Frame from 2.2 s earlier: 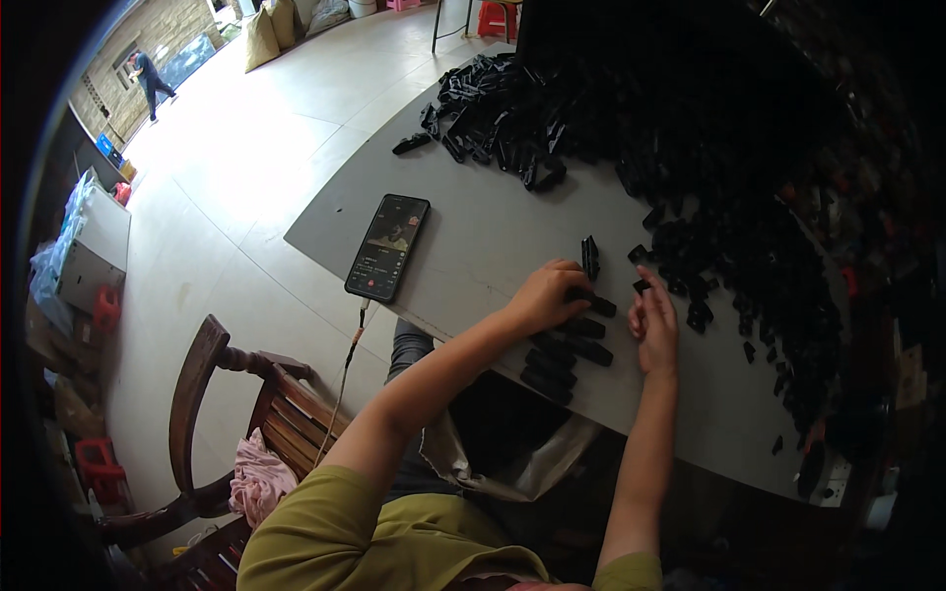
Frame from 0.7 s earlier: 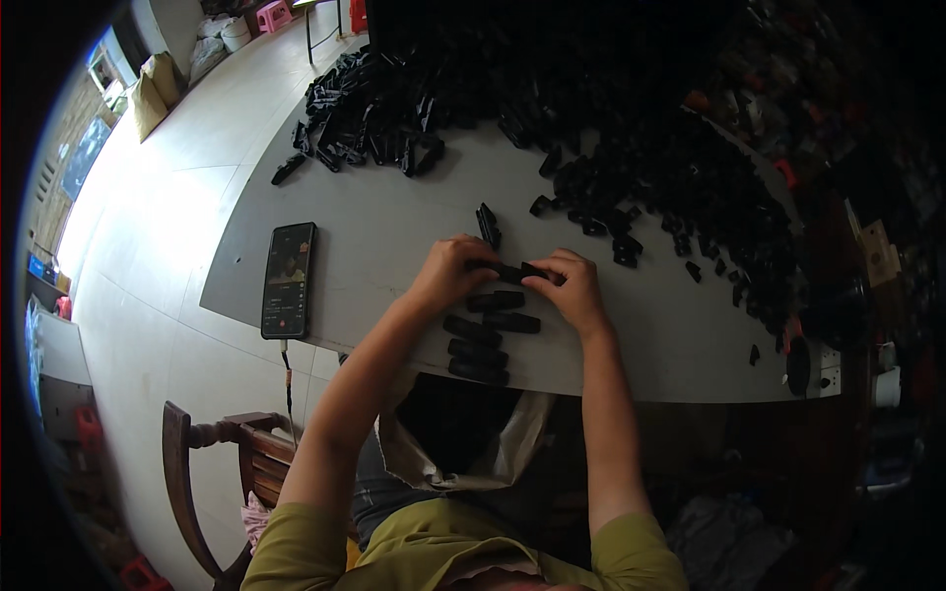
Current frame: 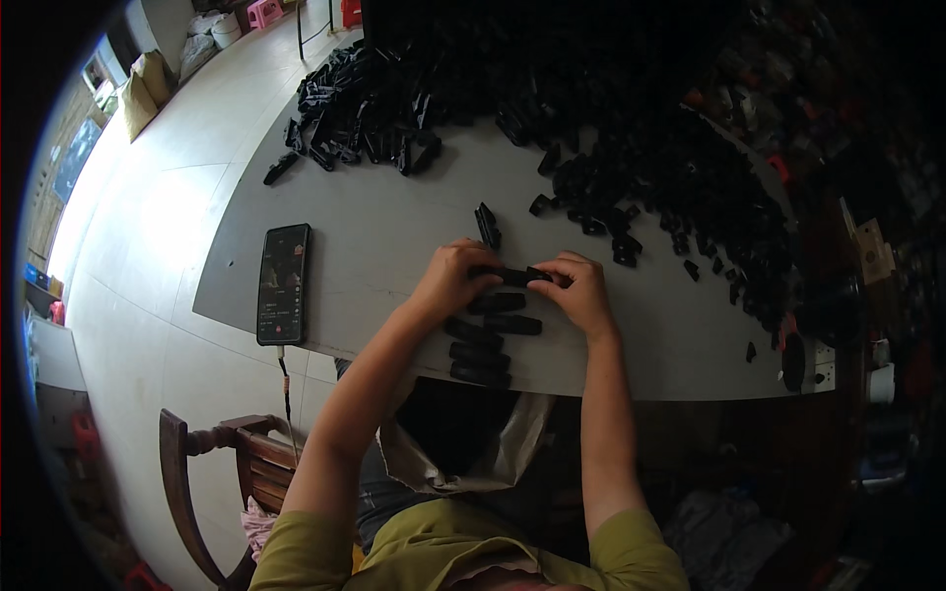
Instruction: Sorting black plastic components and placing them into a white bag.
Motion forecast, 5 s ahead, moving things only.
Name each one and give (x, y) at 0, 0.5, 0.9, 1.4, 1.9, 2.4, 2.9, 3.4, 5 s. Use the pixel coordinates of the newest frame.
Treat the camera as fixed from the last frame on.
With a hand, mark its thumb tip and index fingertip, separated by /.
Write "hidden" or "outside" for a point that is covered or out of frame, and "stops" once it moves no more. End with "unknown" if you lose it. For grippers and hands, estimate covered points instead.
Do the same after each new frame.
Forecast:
long black plastic piece: (488, 225) (488, 225) (500, 249) (491, 256) (504, 256) hidden hidden hidden hidden
small black plastic clip: (541, 204) (545, 200) (548, 226) (531, 258) (538, 261) hidden hidden hidden hidden
batch of assembled black plastic pieces: (485, 340) (485, 340) (485, 340) (485, 340) (485, 340) (487, 372) hidden hidden hidden
bunch of loose black plastic parts: hidden hidden hidden hidden hidden (372, 132) (372, 132) (391, 136) (505, 276)
left hand: (493, 282)/(498, 263) (473, 228)/(486, 203) (487, 265)/(484, 252) (486, 266)/(487, 247) (492, 266)/(500, 248) (488, 368)/(488, 352) (439, 248)/(446, 236) (391, 125)/(369, 94) (451, 308)/(453, 287)
right hand: (528, 289)/(533, 267) (544, 213)/(535, 193) (547, 235)/(550, 218) (513, 267)/(512, 245) (522, 268)/(520, 247) (491, 380)/(492, 329) (547, 356)/(540, 341) (547, 352)/(541, 341) (537, 329)/(550, 314)

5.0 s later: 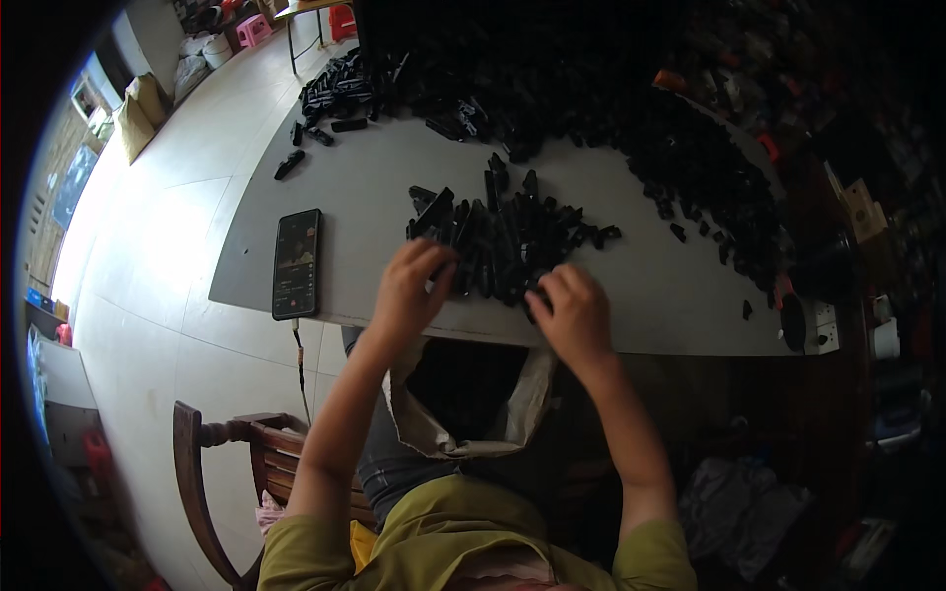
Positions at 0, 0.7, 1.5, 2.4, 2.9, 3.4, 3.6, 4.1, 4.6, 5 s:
bunch of loose black plastic parts: (500, 236) (480, 230) stops
long black plastic piece: hidden hidden (445, 304) (473, 326) (476, 315) (497, 340) (484, 344) (488, 340) hidden hidden
small black plastic clip: hidden (514, 335) (521, 334) (527, 334) (535, 336) (536, 347) hidden hidden hidden hidden
long black plastic piece: hidden hidden hidden hidden hidden hidden hidden (485, 268) (495, 279) (501, 310)
small black plastic clip: hidden hidden hidden hidden hidden hidden hidden (517, 315) (526, 308) (549, 312)
left hand: (453, 274)/(454, 254) (468, 285)/(467, 274) (442, 324)/(430, 301) (464, 336)/(465, 318) (477, 347)/(474, 321) (474, 349)/(479, 333) (471, 354)/(478, 337) (474, 349)/(479, 335) (475, 297)/(488, 276) (503, 327)/(512, 302)
right hand: (535, 290)/(545, 275) (506, 341)/(512, 324) (513, 339)/(522, 322) (517, 338)/(527, 326) (522, 340)/(530, 325) (527, 354)/(527, 330) (506, 360)/(503, 334) (506, 357)/(510, 331) (525, 316)/(527, 297) (545, 315)/(536, 299)

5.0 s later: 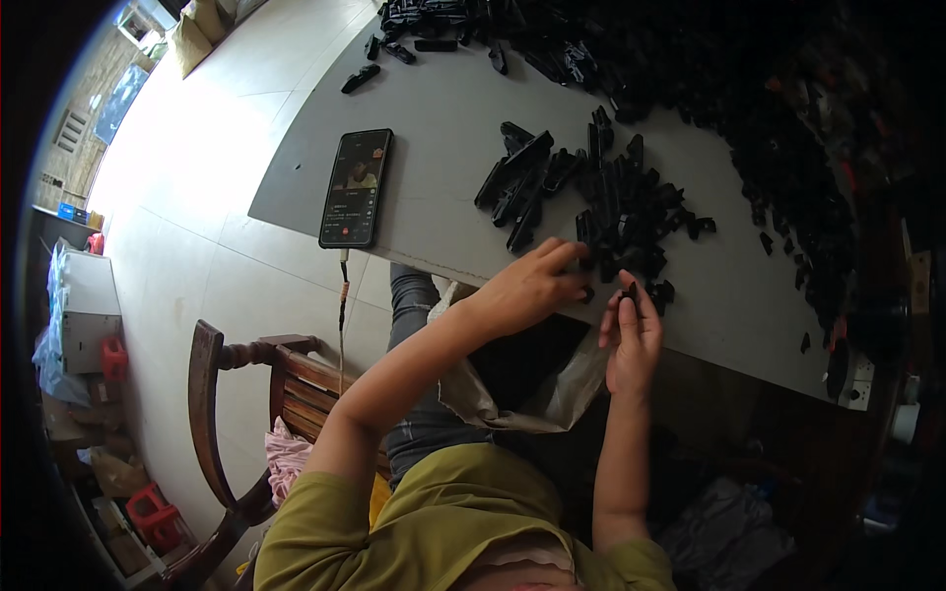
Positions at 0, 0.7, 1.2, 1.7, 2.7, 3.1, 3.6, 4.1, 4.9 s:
long black plastic piece: (582, 281) (562, 312) (565, 312) hidden hidden hidden hidden hidden hidden
small black plastic clip: (630, 294) (593, 324) hidden hidden hidden hidden hidden hidden hidden
long black plastic piece: (525, 229) (525, 229) (525, 229) (526, 214) (565, 294) hidden hidden hidden hidden
small black plastic clip: hidden hidden hidden (601, 266) (604, 320) hidden hidden hidden hidden
long black plastic piece: hidden (586, 239) (586, 239) (586, 239) (586, 239) (588, 238) (553, 279) stops
small black plastic clip: hidden hidden hidden hidden hidden hidden (642, 263) (620, 278) (652, 285)
left hand: (579, 299)/(595, 274) (549, 317)/(560, 300) (553, 319)/(561, 301) (541, 247)/(549, 223) (547, 305)/(558, 285) (583, 272)/(590, 240) (544, 285)/(558, 260) (540, 286)/(550, 264) (545, 287)/(552, 266)
right hand: (626, 297)/(619, 276) (582, 326)/(587, 301) (574, 330)/(584, 303) (603, 278)/(609, 257) (583, 323)/(588, 291) (614, 263)/(628, 243) (631, 261)/(653, 255) (618, 270)/(629, 268) (672, 281)/(656, 274)

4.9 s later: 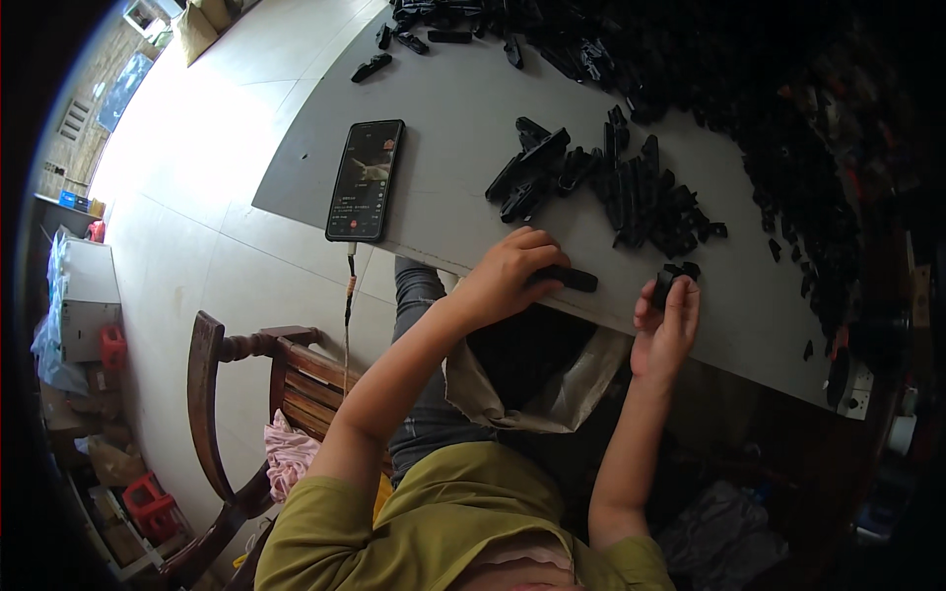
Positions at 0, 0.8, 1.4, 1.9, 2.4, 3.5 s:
small black plastic clip: (662, 288) (611, 305) hidden hidden hidden hidden
long black plastic piece: (520, 197) (520, 197) (516, 183) (566, 263) (568, 278) hidden
small black plastic clip: hidden hidden (660, 273) (632, 297) (608, 298) hidden
long black plastic piece: hidden hidden hidden (520, 198) (520, 198) (563, 268)
left hand: (555, 286)/(564, 266) (556, 292)/(565, 271) (541, 211)/(542, 192) (555, 272)/(565, 247) (552, 286)/(561, 265) (548, 285)/(561, 263)
right hand: (682, 285)/(667, 278) (591, 305)/(601, 278) (651, 274)/(666, 264) (613, 291)/(626, 272) (587, 302)/(597, 275) (618, 293)/(621, 270)

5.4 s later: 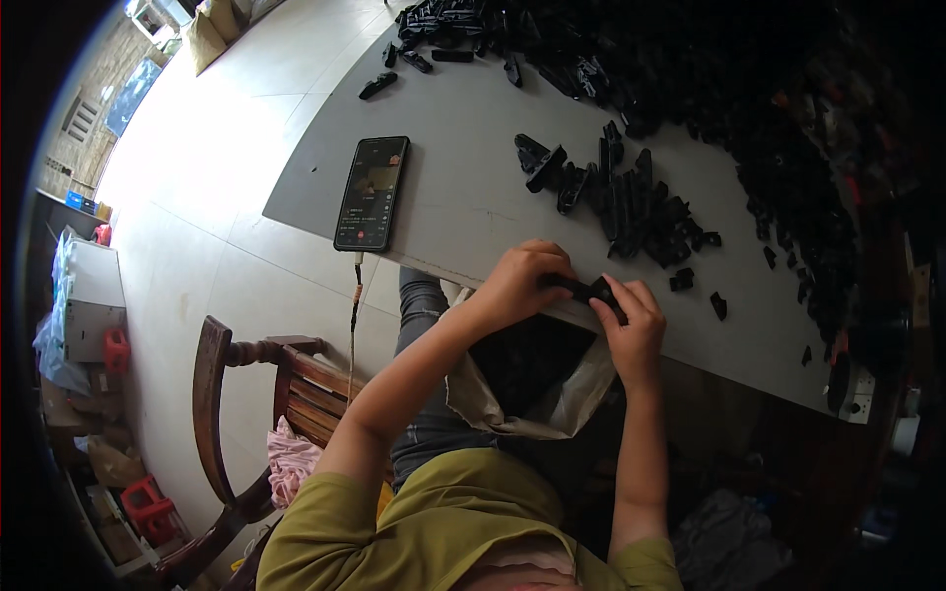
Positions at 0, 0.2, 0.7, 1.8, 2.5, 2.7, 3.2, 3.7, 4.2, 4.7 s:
long black plastic piece: (569, 287) (579, 293) (581, 324) hidden hidden hidden hidden hidden hidden hidden
long black plastic piece: (545, 168) (545, 168) (545, 168) (556, 239) (572, 285) (566, 270) (566, 294) (569, 293) (575, 304) hidden
small black plastic clip: hidden hidden hidden (603, 267) (603, 267) (603, 267) (595, 269) (610, 304) (609, 318) hidden
left hand: (563, 295)/(573, 274) (561, 298)/(572, 279) (559, 261)/(563, 234) (531, 245)/(537, 227) (563, 303)/(573, 283) (555, 300)/(566, 280) (553, 304)/(563, 284) (558, 304)/(566, 285) (558, 309)/(570, 292) (523, 195)/(537, 180)
right hand: (591, 303)/(604, 275) (602, 316)/(610, 290) (666, 301)/(671, 277) (683, 278)/(686, 265) (629, 288)/(630, 278) (621, 283)/(630, 269) (593, 281)/(601, 252) (593, 306)/(602, 286) (585, 322)/(592, 300) (642, 291)/(655, 273)

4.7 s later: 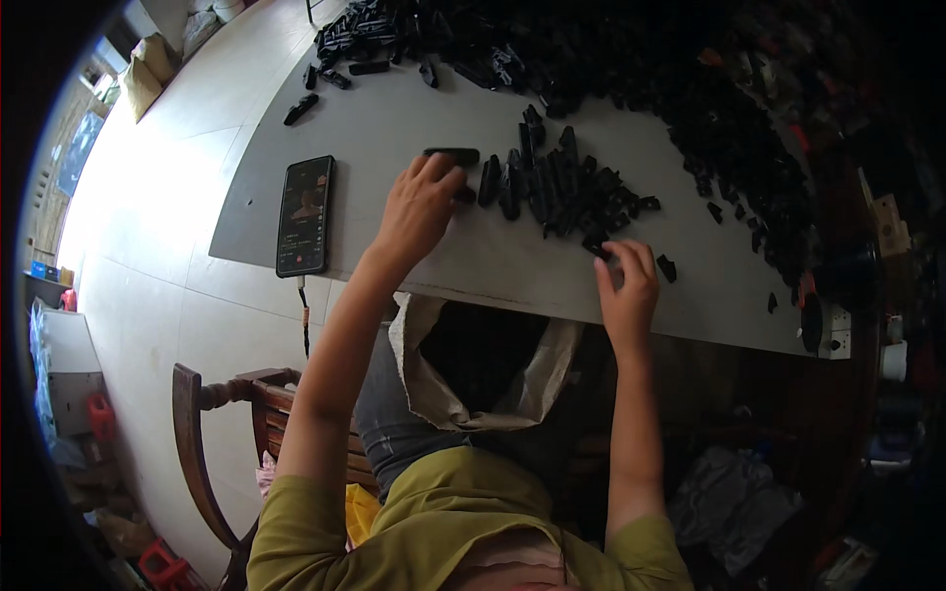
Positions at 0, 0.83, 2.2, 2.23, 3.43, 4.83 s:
long black plastic piece: (460, 191) (516, 281) hidden hidden hidden hidden
small black plastic clip: (597, 247) (559, 295) hidden hidden hidden hidden
long black plastic piece: (489, 180) (489, 180) (523, 278) (519, 279) (524, 296) (524, 296)
long black plastic piece: (452, 155) (452, 155) (452, 155) (452, 155) (523, 271) hidden
left hand: (450, 193)/(461, 177) (499, 288)/(508, 267) (509, 286)/(516, 265) (510, 289)/(517, 269) (495, 281)/(499, 262) (516, 255)/(520, 238)
right hand: (585, 267)/(595, 247) (540, 299)/(544, 272) (550, 292)/(550, 266) (541, 293)/(542, 267) (549, 291)/(550, 265) (637, 252)/(628, 231)

